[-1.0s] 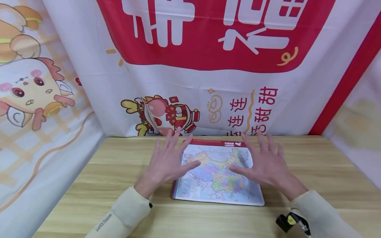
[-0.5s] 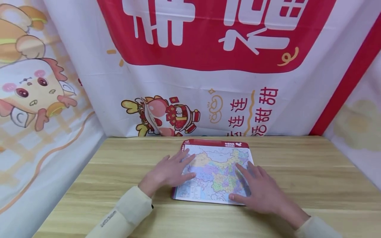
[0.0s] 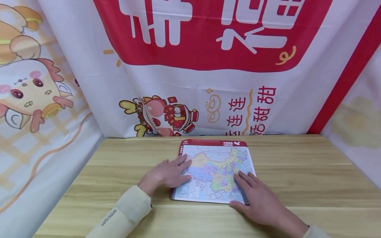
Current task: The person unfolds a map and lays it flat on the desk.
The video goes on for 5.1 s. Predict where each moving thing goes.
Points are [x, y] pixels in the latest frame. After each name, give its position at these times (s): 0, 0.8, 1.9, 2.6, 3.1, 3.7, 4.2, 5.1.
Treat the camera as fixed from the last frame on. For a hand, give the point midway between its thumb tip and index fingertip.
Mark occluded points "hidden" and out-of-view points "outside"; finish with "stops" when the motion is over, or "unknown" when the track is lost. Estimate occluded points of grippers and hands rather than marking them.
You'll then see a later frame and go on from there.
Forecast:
folding map with red border: [214, 171] [214, 173] [214, 174] [208, 175] [204, 173] [203, 173] [204, 173] [207, 165]
right hand: [228, 188] [247, 173] [236, 183] [239, 175] [237, 168] [236, 162] [235, 166] [233, 157]

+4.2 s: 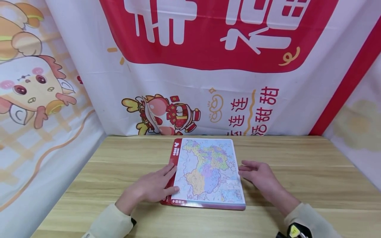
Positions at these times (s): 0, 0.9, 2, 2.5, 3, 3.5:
folding map with red border: [205, 173] [209, 165] [237, 157] [243, 158] [236, 165] [229, 169]
left hand: [175, 178] [173, 174] [173, 177] [164, 177] [150, 170] [151, 171]
right hand: [237, 166] [235, 157] [285, 144] unknown

